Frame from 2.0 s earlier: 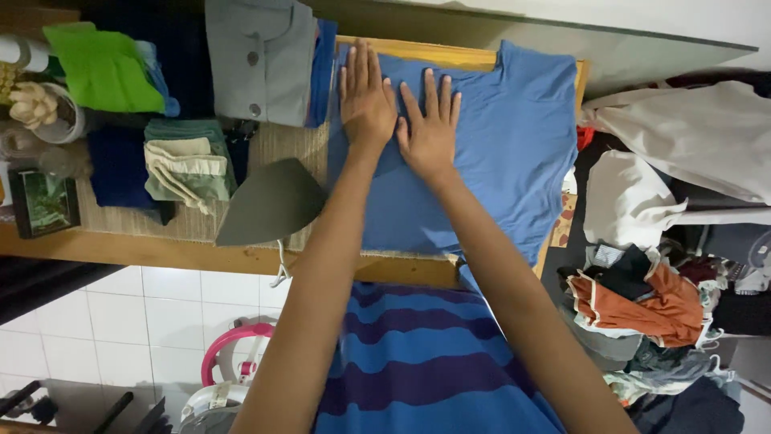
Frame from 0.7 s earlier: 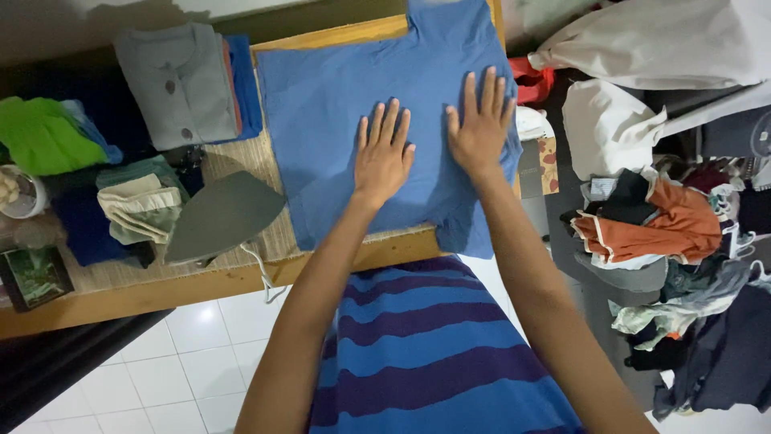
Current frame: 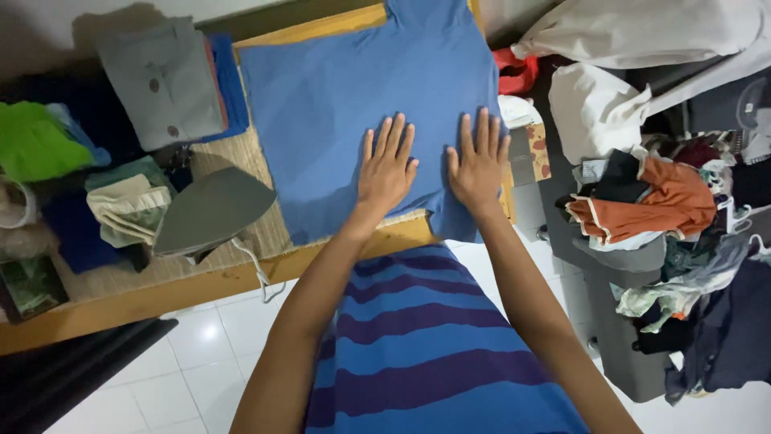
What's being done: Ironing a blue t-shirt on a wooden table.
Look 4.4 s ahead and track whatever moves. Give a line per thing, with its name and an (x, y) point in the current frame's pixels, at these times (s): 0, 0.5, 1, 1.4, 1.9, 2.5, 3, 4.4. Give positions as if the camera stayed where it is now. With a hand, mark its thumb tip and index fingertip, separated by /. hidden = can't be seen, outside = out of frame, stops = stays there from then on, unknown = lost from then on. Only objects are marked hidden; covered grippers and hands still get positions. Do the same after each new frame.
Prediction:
black clothes iron: (213, 216) (213, 216) (213, 216) (213, 216) (213, 216) (231, 183) (217, 184) (279, 179)
left hand: (416, 162)/(410, 124) (412, 204)/(421, 174) (384, 253)/(391, 223) (324, 251)/(317, 232) (194, 266)/(157, 270) (185, 223)/(202, 210) (154, 210)/(180, 206) (233, 185)/(253, 201)
right hand: (450, 148)/(467, 115) (445, 181)/(464, 153) (442, 191)/(457, 165) (449, 185)/(458, 158) (376, 203)/(365, 181) (372, 197)/(365, 171) (342, 173)/(338, 139) (306, 115)/(295, 80)

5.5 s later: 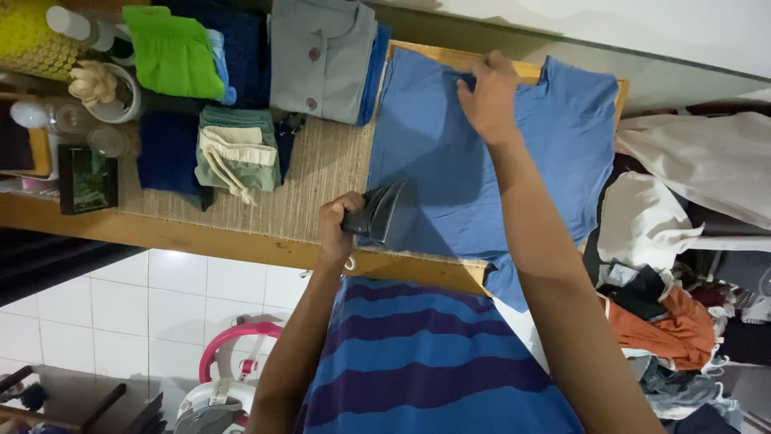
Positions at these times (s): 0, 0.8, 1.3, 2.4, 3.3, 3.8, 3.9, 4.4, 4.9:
left hand: (337, 205)/(352, 219) (337, 203)/(352, 219) (335, 204)/(351, 218) (333, 207)/(351, 218) (332, 205)/(350, 219) (328, 202)/(356, 207) (325, 198)/(350, 206) (312, 200)/(344, 197) (350, 255)/(352, 227)
right hand: (462, 82)/(467, 71) (446, 121)/(458, 103) (456, 130)/(454, 112) (419, 46)/(412, 32) (430, 137)/(429, 105) (516, 196)/(540, 173) (527, 200)/(557, 179) (456, 233)/(481, 209) (515, 264)/(537, 246)

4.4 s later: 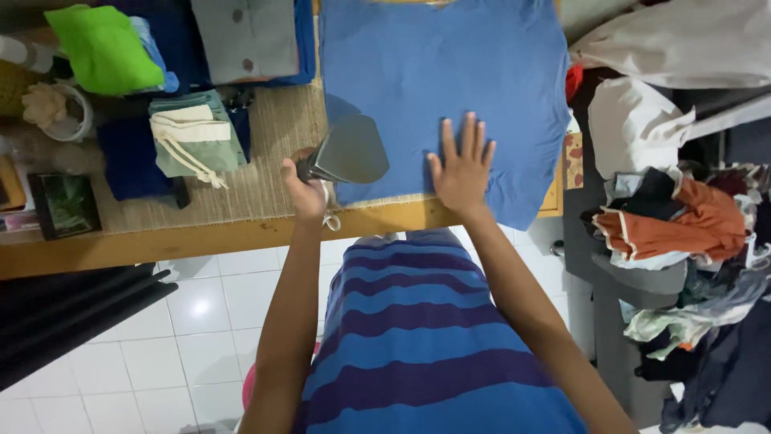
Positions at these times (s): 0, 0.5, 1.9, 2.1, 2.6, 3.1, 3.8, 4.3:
black clothes iron: (347, 152) (351, 157) (393, 178) (380, 172) (374, 172) (385, 177) (392, 167) (373, 153)
left hand: (283, 163)/(314, 156) (326, 188)/(324, 171) (416, 184)/(401, 162) (401, 173)/(382, 154) (396, 167)/(375, 152) (406, 179)/(389, 162) (413, 167)/(394, 149) (394, 149)/(373, 138)
right hand: (430, 155)/(444, 122) (496, 166)/(512, 143) (499, 168)/(510, 144) (497, 168)/(510, 145) (498, 168)/(510, 145) (498, 168)/(511, 145) (499, 170)/(512, 147) (485, 192)/(488, 173)

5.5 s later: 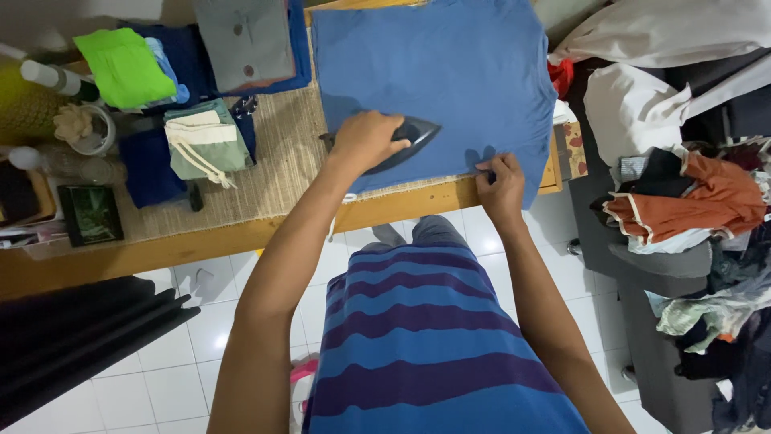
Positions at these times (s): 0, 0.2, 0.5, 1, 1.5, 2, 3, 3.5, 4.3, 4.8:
black clothes iron: (390, 141) (393, 137) (395, 134) (388, 133) (375, 146) (364, 141) (419, 148) (432, 141) stops
left hand: (407, 143)/(394, 130) (412, 140)/(398, 128) (415, 137)/(400, 123) (405, 135)/(391, 123) (393, 148)/(379, 135) (379, 145)/(360, 136) (437, 163)/(427, 145) (444, 156)/(433, 137) (446, 161)/(432, 143) (441, 163)/(432, 145)
right hand: (483, 173)/(482, 166) (483, 173)/(482, 166) (484, 173)/(481, 167) (483, 175)/(482, 168) (483, 174)/(481, 168) (483, 175)/(480, 166) (499, 181)/(495, 171) stops

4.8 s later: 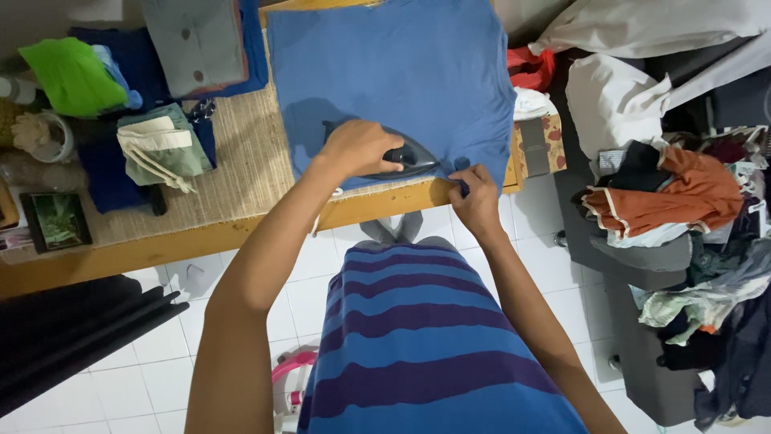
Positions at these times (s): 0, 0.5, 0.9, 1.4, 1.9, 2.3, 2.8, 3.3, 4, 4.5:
black clothes iron: (385, 152) (374, 148) (371, 146) (372, 142) (399, 132) (426, 130) (440, 129) (443, 126) stops
left hand: (399, 169)/(390, 151) (384, 169)/(379, 150) (380, 168)/(375, 151) (385, 162)/(380, 142) (414, 139)/(402, 124) (443, 139)/(435, 120) (456, 141)/(446, 123) (456, 136)/(447, 119) (461, 132)/(451, 114) (463, 136)/(450, 120)
right hand: (457, 185)/(452, 176) (455, 185)/(450, 175) (454, 185)/(449, 175) (454, 181)/(450, 175) (455, 187)/(450, 176) (454, 189)/(449, 178) (491, 163)/(508, 139) (495, 161)/(502, 150) (493, 136)/(504, 135) (498, 144)/(506, 141)

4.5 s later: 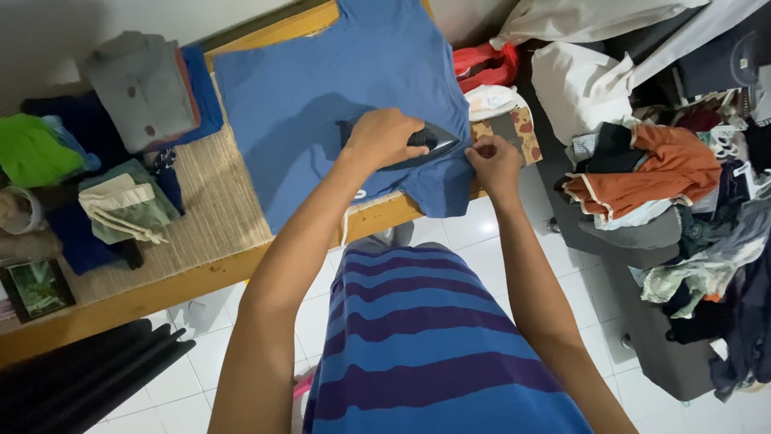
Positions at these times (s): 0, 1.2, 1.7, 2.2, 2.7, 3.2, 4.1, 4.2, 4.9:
black clothes iron: (405, 141) (407, 140) (405, 141) (402, 139) (404, 141) (398, 139) (376, 135) (364, 140) (355, 144)
left hand: (426, 152)/(411, 137) (425, 154)/(418, 136) (425, 156)/(414, 140) (426, 146)/(408, 135) (427, 148)/(411, 137) (426, 140)/(406, 133) (399, 125)/(378, 121) (384, 131)/(363, 130) (370, 140)/(352, 130)
right hand: (468, 150)/(476, 146) (470, 149)/(477, 147) (467, 151)/(474, 147) (467, 151)/(474, 149) (469, 151)/(475, 150) (469, 153)/(476, 151) (468, 153)/(474, 151) (468, 152)/(475, 150) (439, 134)/(439, 128)

